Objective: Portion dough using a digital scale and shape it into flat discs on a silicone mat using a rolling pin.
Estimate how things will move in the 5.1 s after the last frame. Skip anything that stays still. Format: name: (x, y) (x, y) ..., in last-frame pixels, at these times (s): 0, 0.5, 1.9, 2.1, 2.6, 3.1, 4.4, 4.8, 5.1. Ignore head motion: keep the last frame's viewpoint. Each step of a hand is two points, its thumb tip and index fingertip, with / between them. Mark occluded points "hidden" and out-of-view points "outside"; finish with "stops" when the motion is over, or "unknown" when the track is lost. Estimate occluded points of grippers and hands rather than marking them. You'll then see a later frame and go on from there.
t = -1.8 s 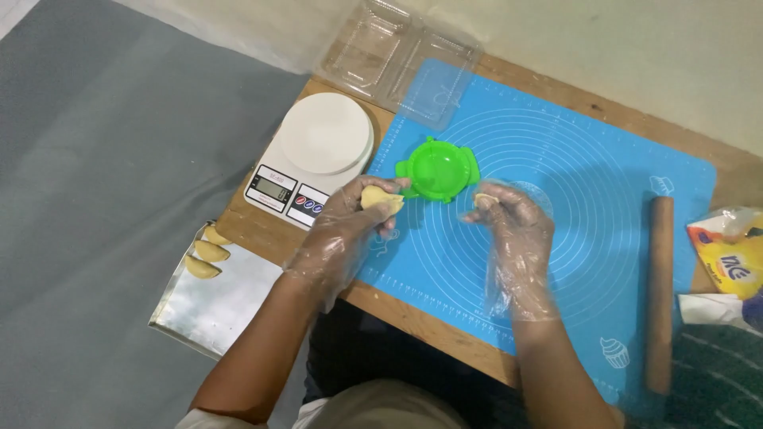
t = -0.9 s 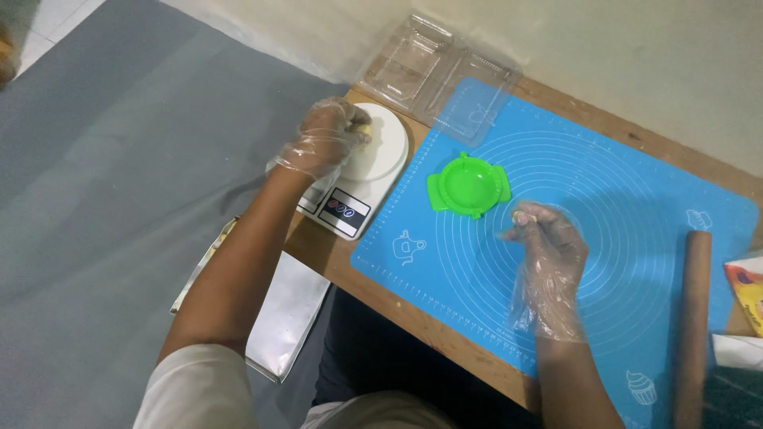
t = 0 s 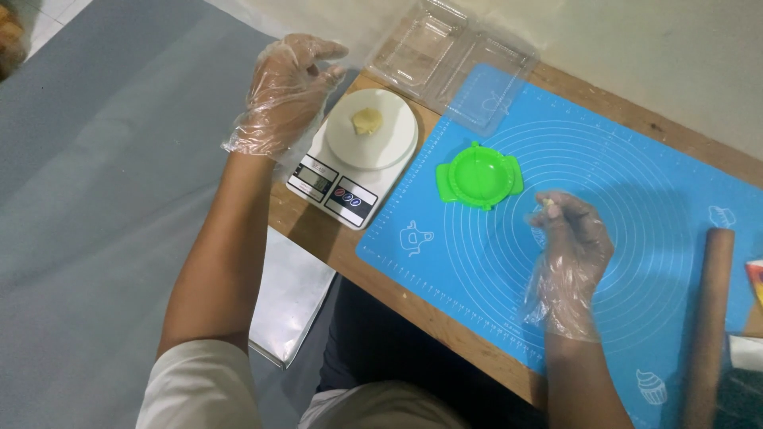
pale yellow dough portion: (367, 120) (367, 120) hidden hidden hidden hidden (359, 98) (363, 95) (416, 74)
green checked cloth: (743, 402) (743, 402) outside outside outside outside outside stops
wooden rolling pin: (709, 329) (709, 329) (709, 329) (709, 329) (709, 329) (709, 329) (752, 326) outside outside
left hand: (344, 73)/(344, 52) (358, 77)/(361, 66) outside outside outside outside (356, 100)/(366, 99) (362, 90)/(351, 65) (402, 85)/(403, 54)
right hand: (552, 203)/(552, 199) (544, 206)/(549, 209) (658, 422)/(655, 423) outside outside outside (704, 333)/(724, 311) (719, 360)/(737, 344) (655, 268)/(673, 245)

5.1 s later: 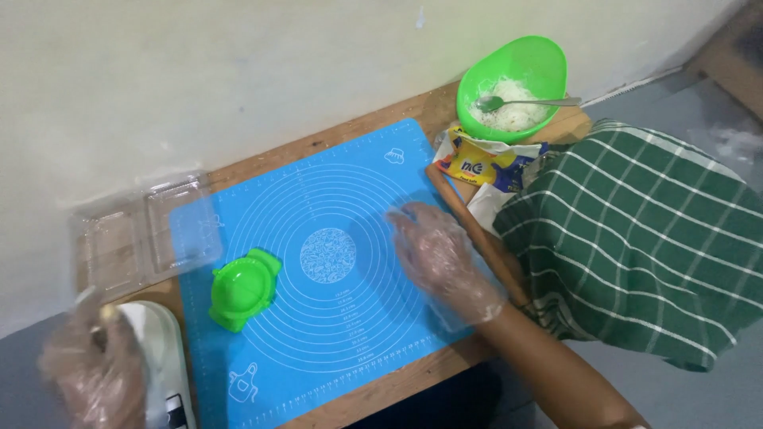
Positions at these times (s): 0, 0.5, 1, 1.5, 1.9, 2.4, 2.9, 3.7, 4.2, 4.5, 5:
pale yellow dough portion: (107, 316) (333, 225) (357, 231) (351, 229) (357, 231) (360, 228) (359, 232) stops
left hand: (121, 317)/(100, 296) (332, 216)/(328, 205) (360, 237)/(351, 217) (359, 232)/(350, 220) (359, 230)/(353, 222) (358, 232)/(354, 221) (355, 229)/(353, 221) (359, 234)/(351, 219) (360, 235)/(347, 221) (363, 237)/(351, 219) (362, 238)/(352, 226)
right hand: (395, 238)/(387, 218) (352, 227)/(344, 201) (348, 242)/(342, 215) (353, 241)/(349, 212) (358, 232)/(356, 219) (363, 227)/(360, 218) (359, 239)/(355, 224) (348, 246)/(346, 222) (355, 240)/(345, 224) (354, 245)/(349, 213) (355, 238)/(350, 216)

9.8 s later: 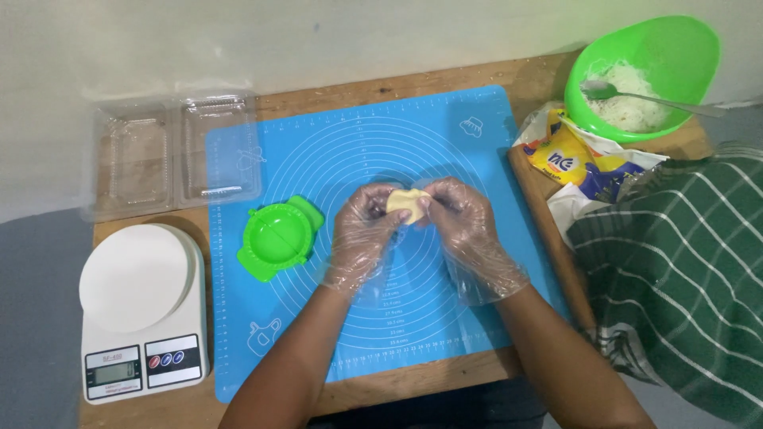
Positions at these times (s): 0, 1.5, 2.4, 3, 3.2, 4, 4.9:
left hand: (416, 212)/(399, 184) (407, 203)/(401, 193) (407, 201)/(396, 181) (419, 212)/(402, 192) (416, 207)/(405, 183) (402, 202)/(394, 187) (408, 202)/(407, 189)

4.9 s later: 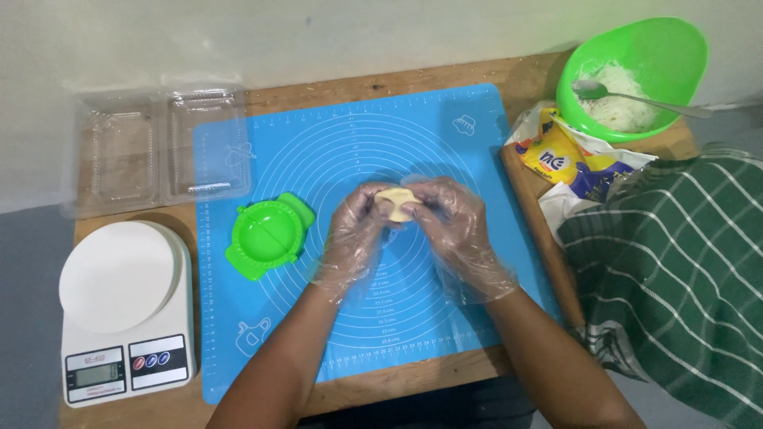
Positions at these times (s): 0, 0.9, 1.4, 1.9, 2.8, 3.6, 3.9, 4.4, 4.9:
left hand: (401, 198)/(399, 186) (416, 214)/(400, 182) (411, 210)/(400, 183) (402, 202)/(395, 187) (414, 209)/(405, 191) (415, 210)/(409, 192) (403, 207)/(398, 190) (407, 209)/(395, 176) (397, 198)/(381, 176)
right hand: (400, 206)/(406, 186) (409, 203)/(409, 185) (421, 199)/(419, 187) (414, 202)/(413, 193) (411, 204)/(417, 199) (422, 198)/(423, 203) (485, 168)/(486, 173) (419, 195)/(415, 189) (415, 199)/(408, 190)

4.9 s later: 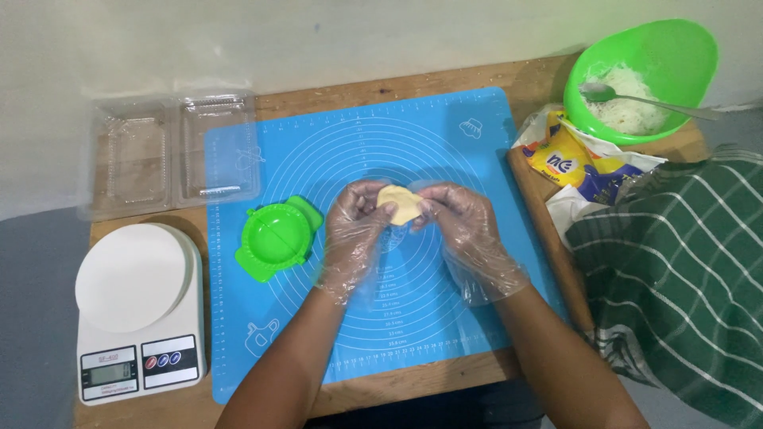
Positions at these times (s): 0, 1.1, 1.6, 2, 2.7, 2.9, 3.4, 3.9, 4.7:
left hand: (401, 200)/(386, 178) (417, 208)/(403, 181) (411, 209)/(400, 184) (404, 208)/(396, 189) (409, 209)/(394, 177) (401, 209)/(390, 181) (394, 201)/(394, 175) (398, 201)/(395, 193) (412, 210)/(409, 196)
right hand: (420, 201)/(413, 192) (407, 212)/(411, 187) (408, 211)/(413, 190) (412, 209)/(413, 193) (415, 209)/(418, 195) (420, 206)/(423, 197) (413, 215)/(412, 194) (407, 211)/(410, 205) (411, 220)/(415, 205)

